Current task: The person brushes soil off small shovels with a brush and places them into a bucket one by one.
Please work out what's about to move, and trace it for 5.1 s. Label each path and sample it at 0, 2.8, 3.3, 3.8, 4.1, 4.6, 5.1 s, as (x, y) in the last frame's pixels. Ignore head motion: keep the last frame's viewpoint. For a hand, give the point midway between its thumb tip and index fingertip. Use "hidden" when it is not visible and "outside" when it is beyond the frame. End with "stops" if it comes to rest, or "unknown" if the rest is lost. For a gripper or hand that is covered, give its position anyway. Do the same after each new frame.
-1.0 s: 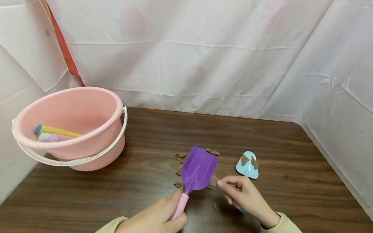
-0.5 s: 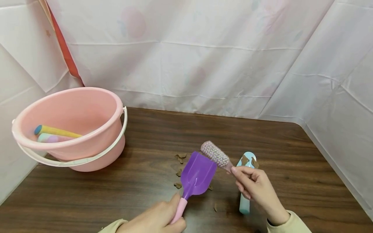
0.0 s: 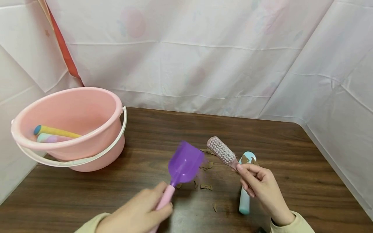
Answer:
purple shovel with pink handle: (182, 169) (64, 139) stops
light blue trowel: (247, 162) (247, 162) (247, 162) (247, 162) (247, 162) (247, 162) (246, 185)
pink scrub brush: (226, 154) (236, 164) (236, 164) (237, 162) stops
right hand: (233, 171) (244, 182) (245, 182) stops

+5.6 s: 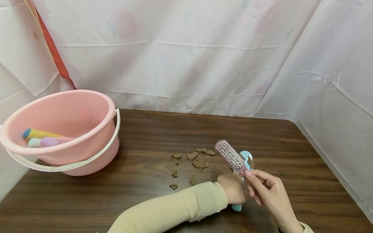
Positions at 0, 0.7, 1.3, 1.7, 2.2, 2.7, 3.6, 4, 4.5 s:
light blue trowel: (241, 178) (239, 179) (219, 180) (204, 179) (189, 176) (187, 182) (190, 178) (190, 177) (186, 176)
pink scrub brush: (233, 159) (233, 160) (233, 159) (232, 159) (219, 163) (201, 176) (205, 166) (208, 161) (225, 150)
left hand: (238, 196) (233, 196) (214, 191) (200, 197) (184, 199) (184, 201) (183, 204) (185, 196) (179, 200)
right hand: (242, 177) (242, 177) (243, 178) (241, 179) (230, 176) (210, 187) (214, 177) (216, 173) (228, 163)

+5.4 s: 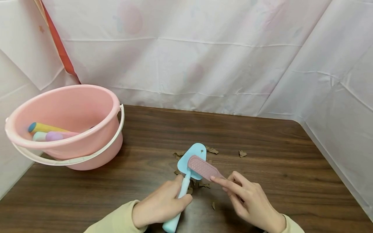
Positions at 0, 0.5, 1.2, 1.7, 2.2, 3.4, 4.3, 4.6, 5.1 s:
pink scrub brush: (207, 171) (212, 164) (223, 155) (206, 172) (219, 161) (208, 172) (217, 163) (214, 168) (216, 163)
right hand: (216, 185) (219, 178) (228, 171) (217, 188) (225, 175) (216, 186) (222, 178) (220, 183) (220, 178)

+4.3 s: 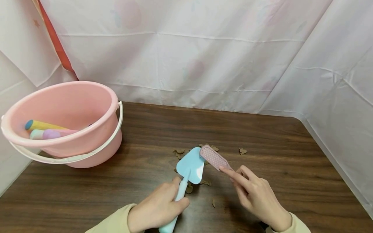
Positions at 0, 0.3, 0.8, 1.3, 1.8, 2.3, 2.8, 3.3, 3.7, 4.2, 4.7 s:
pink scrub brush: (218, 161) (214, 167) (216, 161) (219, 159) (198, 174) (209, 158) (219, 152) (207, 182) (213, 173) (216, 156) (216, 164)
left hand: (181, 197) (180, 195) (181, 197) (181, 196) (183, 198) (183, 195) (181, 196) (183, 195) (183, 202) (182, 208) (181, 199)
right hand: (223, 176) (221, 182) (221, 177) (223, 175) (208, 190) (213, 174) (222, 163) (208, 187) (213, 183) (222, 171) (218, 176)

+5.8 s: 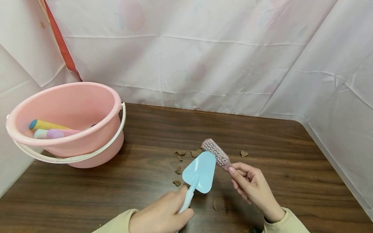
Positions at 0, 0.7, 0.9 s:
light blue trowel: (195, 181) (175, 164) (167, 159)
pink scrub brush: (220, 157) (227, 159) (228, 161)
left hand: (184, 210) (165, 189) (154, 182)
right hand: (224, 172) (233, 176) (234, 178)

